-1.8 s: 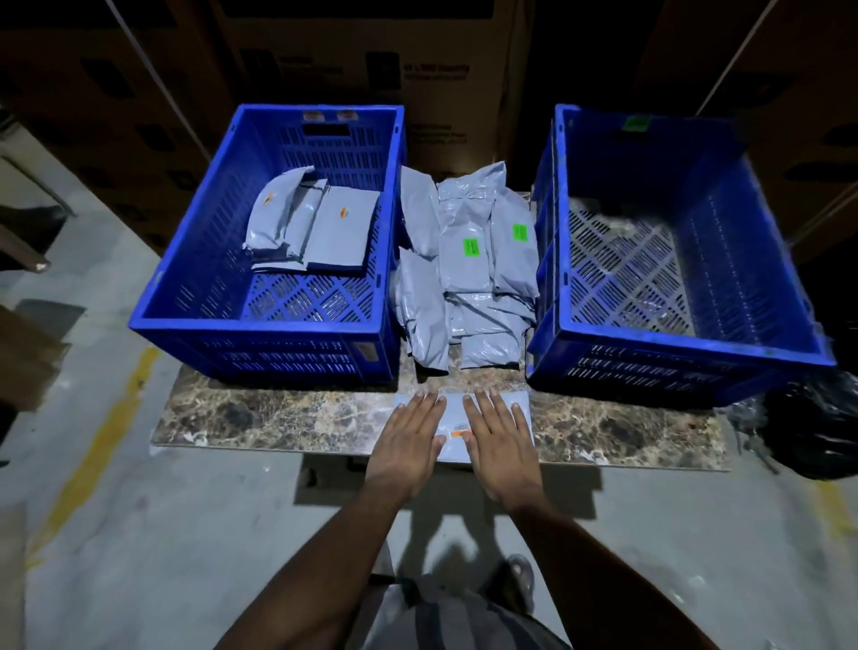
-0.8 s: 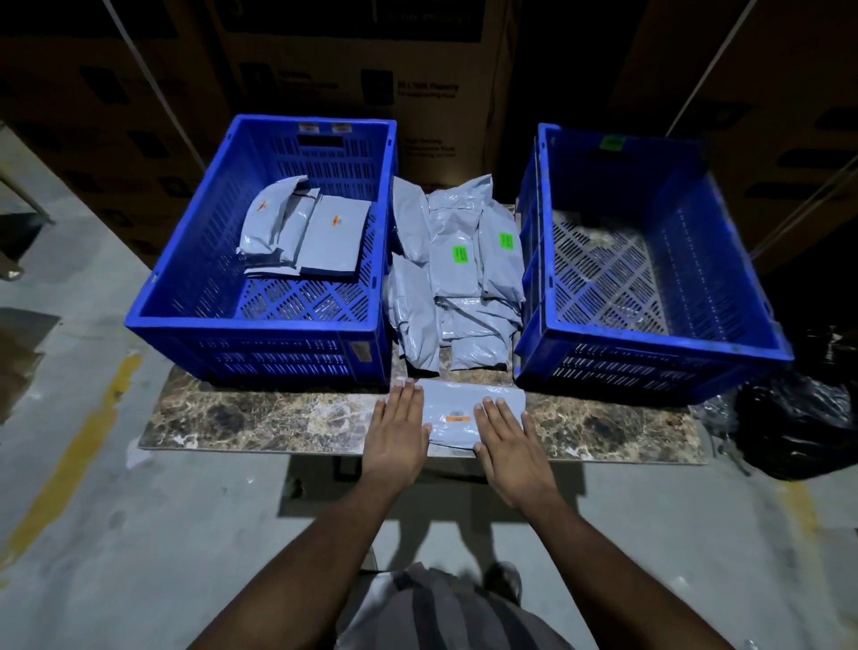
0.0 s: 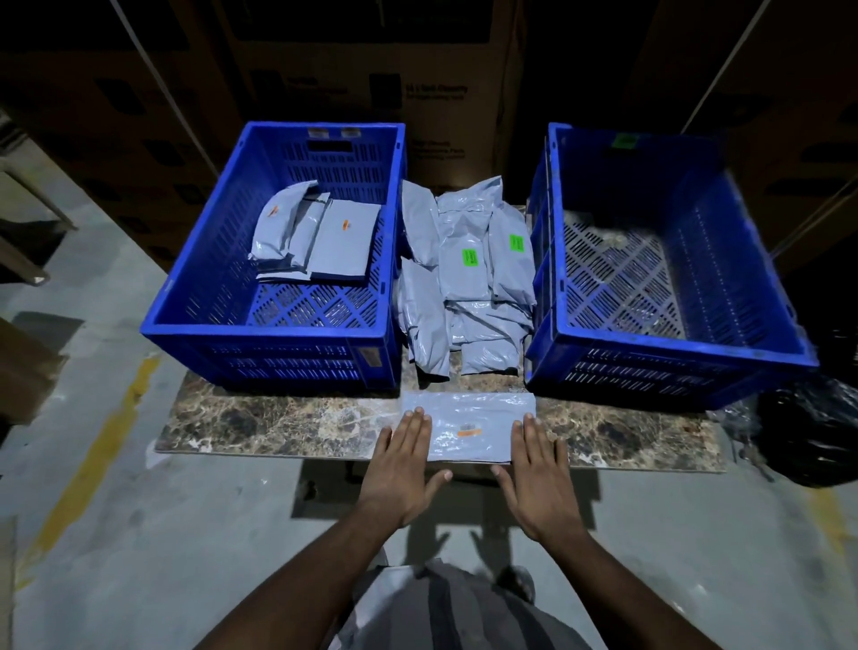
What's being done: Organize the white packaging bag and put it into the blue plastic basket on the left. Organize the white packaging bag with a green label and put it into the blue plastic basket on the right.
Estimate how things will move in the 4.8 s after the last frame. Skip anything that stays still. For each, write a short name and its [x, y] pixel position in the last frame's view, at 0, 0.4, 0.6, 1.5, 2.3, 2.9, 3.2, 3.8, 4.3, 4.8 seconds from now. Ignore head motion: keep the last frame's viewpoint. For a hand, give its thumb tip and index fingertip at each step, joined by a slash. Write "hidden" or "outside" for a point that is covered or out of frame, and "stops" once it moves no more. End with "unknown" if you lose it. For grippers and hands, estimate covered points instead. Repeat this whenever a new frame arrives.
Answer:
white packaging bag with orange label: [468, 426] [465, 427] [466, 428] [456, 436] [478, 345] [336, 216] [333, 209] [338, 228] stops
left hand: [448, 466]/[425, 413] [436, 433]/[434, 394] [435, 434]/[424, 392] [415, 446]/[399, 432] [460, 386]/[459, 367] [294, 235]/[288, 228] [256, 223]/[244, 208] [262, 220]/[253, 201] [349, 222]/[353, 207] [391, 239]/[395, 230]
right hand: [499, 460]/[521, 425] [475, 436]/[477, 401] [475, 437]/[489, 402] [473, 447]/[486, 393] [525, 361]/[515, 341] [339, 246]/[355, 195] [314, 220]/[337, 189] [333, 225]/[345, 205] [429, 211]/[433, 202] [496, 285]/[512, 265]

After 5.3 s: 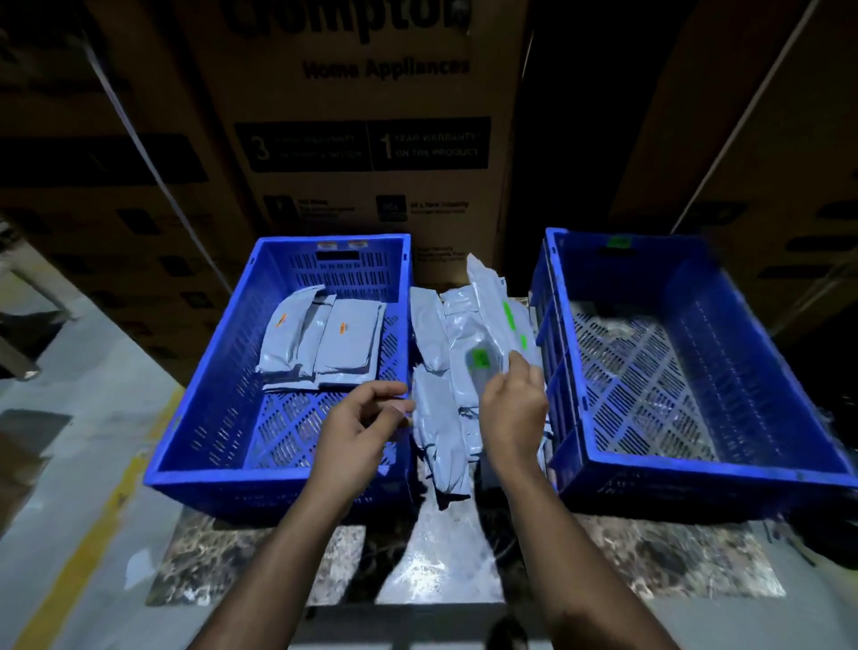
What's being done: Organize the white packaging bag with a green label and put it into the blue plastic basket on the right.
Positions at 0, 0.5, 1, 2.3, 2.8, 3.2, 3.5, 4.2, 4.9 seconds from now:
white packaging bag with green label: [504, 319] [495, 506] [499, 561] [511, 564] [502, 563] [498, 563] [497, 566] [495, 563] [498, 473]
left hand: [398, 404]/[404, 392] [440, 513]/[439, 492] [461, 590]/[421, 547] [485, 585]/[474, 527] [465, 582]/[455, 524] [473, 589]/[465, 533] [471, 587]/[455, 528] [464, 581]/[430, 560] [484, 481]/[481, 457]
right hand: [506, 376]/[511, 355] [587, 571]/[555, 539] [582, 648]/[550, 595] [573, 566]/[591, 528] [524, 612]/[534, 547] [500, 601]/[492, 549] [526, 622]/[525, 561] [534, 598]/[532, 549] [535, 498]/[533, 487]

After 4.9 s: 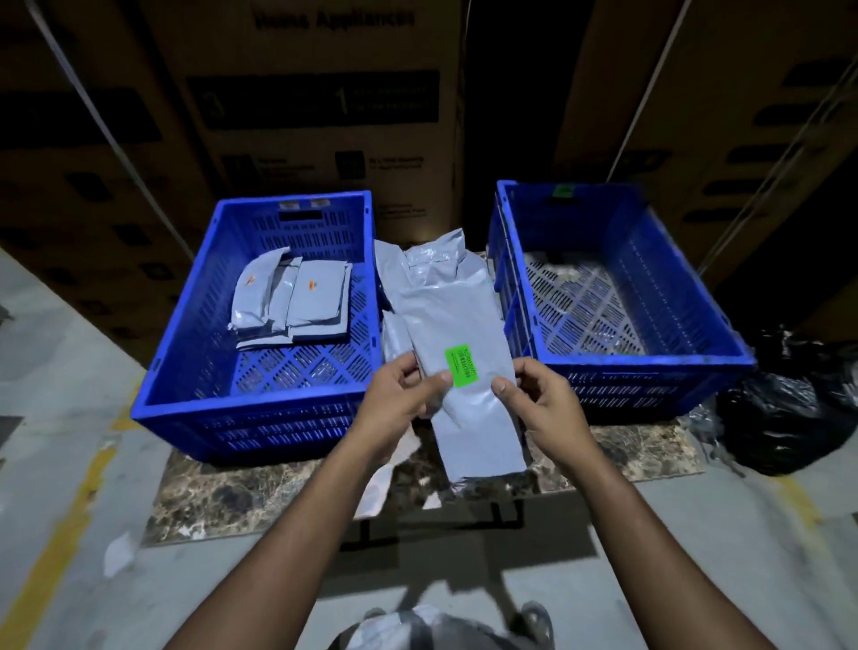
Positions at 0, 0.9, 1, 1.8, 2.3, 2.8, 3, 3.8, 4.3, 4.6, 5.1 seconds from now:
white packaging bag with green label: [463, 371] [573, 245] [559, 261] [529, 269] [519, 277] [532, 266] stops
white packaging bag with green label: [440, 273] [440, 273] [440, 273] [440, 273] [440, 273] [440, 273] [440, 273] [440, 273] [436, 301] [427, 314] [487, 402]
left hand: [450, 373]/[447, 357] [508, 269]/[499, 260] [506, 273]/[500, 266] [489, 300]/[484, 290] [477, 310]/[473, 299] [478, 303]/[480, 289] [467, 298]/[471, 285] [400, 352]/[404, 341] [378, 342]/[384, 329] [389, 338]/[389, 322] [422, 387]/[416, 382]
right hand: [493, 378]/[491, 375] [590, 246]/[593, 240] [574, 259]/[576, 254] [543, 269]/[551, 262] [532, 278]/[537, 275] [550, 249]/[557, 241] [547, 235]/[554, 221] [455, 351]/[452, 339] [448, 344]/[437, 330] [456, 319]/[451, 306] [584, 445]/[564, 437]

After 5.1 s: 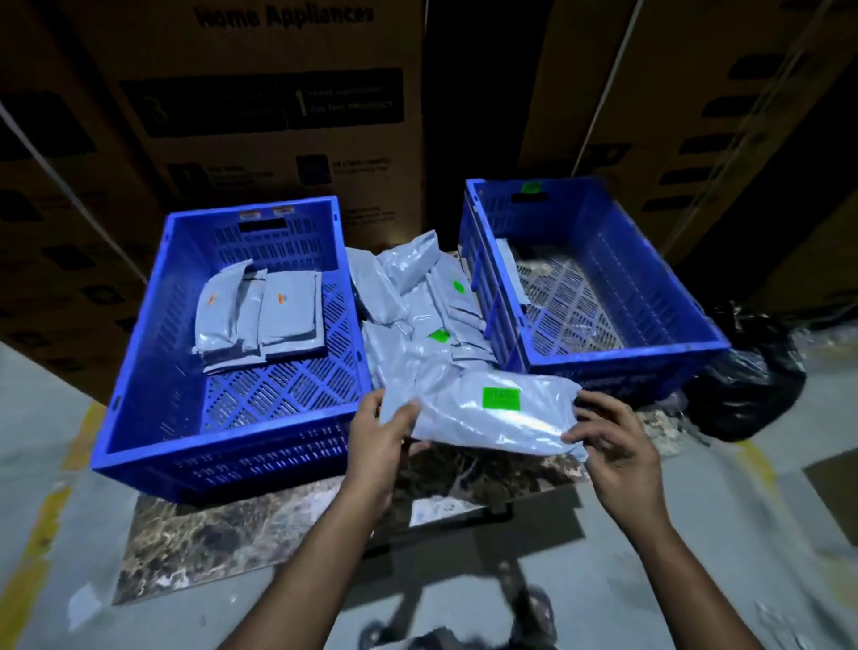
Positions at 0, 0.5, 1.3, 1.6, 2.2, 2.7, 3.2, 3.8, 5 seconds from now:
white packaging bag with green label: [480, 409] [470, 476] [467, 475] [466, 476] [474, 465] [464, 468] [492, 441] [526, 346] [500, 274]
left hand: [415, 402]/[408, 397] [407, 494]/[391, 490] [460, 482]/[447, 448] [458, 485]/[447, 447] [446, 505]/[431, 462] [423, 505]/[404, 496] [495, 490]/[486, 481] [478, 353]/[483, 351] [510, 279]/[508, 245]
right hand: [584, 446]/[565, 440] [559, 481]/[539, 477] [494, 472]/[485, 441] [492, 477]/[487, 440] [509, 498]/[507, 454] [505, 470]/[509, 427] [518, 470]/[514, 445] [544, 398]/[557, 335] [508, 282]/[516, 265]

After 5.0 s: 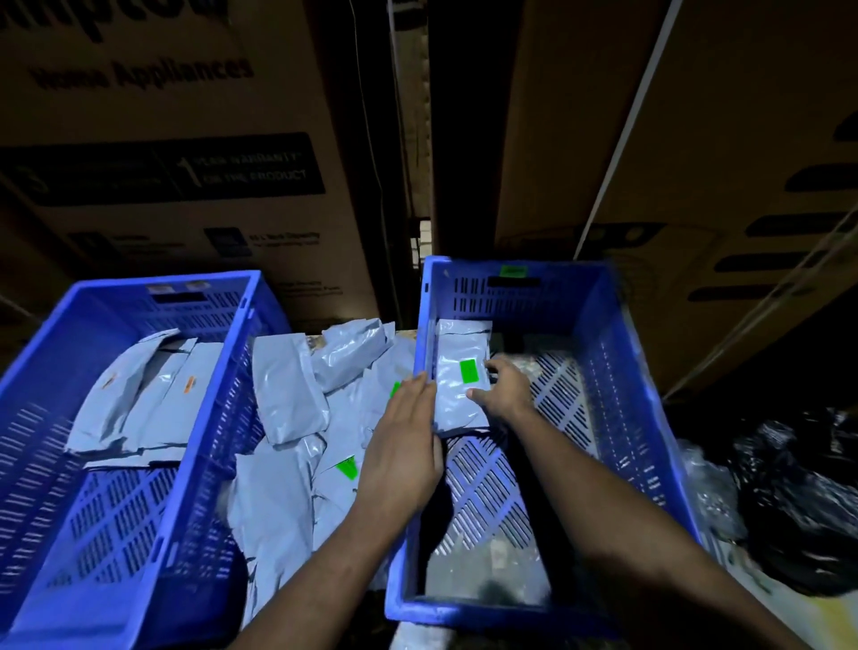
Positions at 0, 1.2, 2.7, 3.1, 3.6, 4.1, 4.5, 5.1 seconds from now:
white packaging bag with green label: [463, 377] [463, 395] stops
white packaging bag with orange label and black strip: [276, 516] [276, 516] outside outside outside outside stops
left hand: [421, 433]/[430, 378] [149, 569]/[172, 521] outside outside outside outside outside/[305, 640] outside/[283, 636]
right hand: [464, 393]/[485, 366] [272, 516]/[281, 489] outside outside outside outside outside/[337, 649] outside/[424, 646]

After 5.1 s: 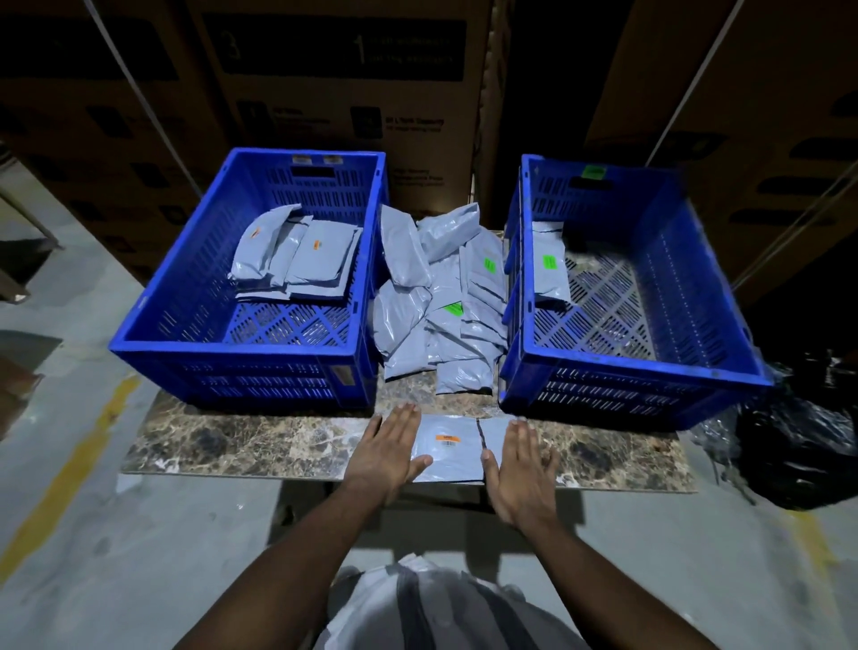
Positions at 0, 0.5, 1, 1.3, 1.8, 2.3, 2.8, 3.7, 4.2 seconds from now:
white packaging bag with orange label and black strip: [457, 448] [455, 450] [462, 432] [476, 393] [387, 302] [299, 230] [313, 244] stops
left hand: [429, 452]/[415, 405] [414, 463]/[394, 422] [438, 427]/[417, 404] [458, 380]/[421, 331] [337, 258]/[304, 227] [194, 263]/[187, 223] [215, 276]/[208, 237] [296, 258]/[294, 234] [356, 277]/[357, 250]
right hand: [490, 448]/[518, 421] [489, 500]/[505, 454] [491, 470]/[489, 450] [485, 396]/[490, 364] [388, 298]/[390, 287] [313, 224]/[317, 217] [325, 236]/[359, 224] [391, 218]/[388, 216] [469, 279]/[478, 278]

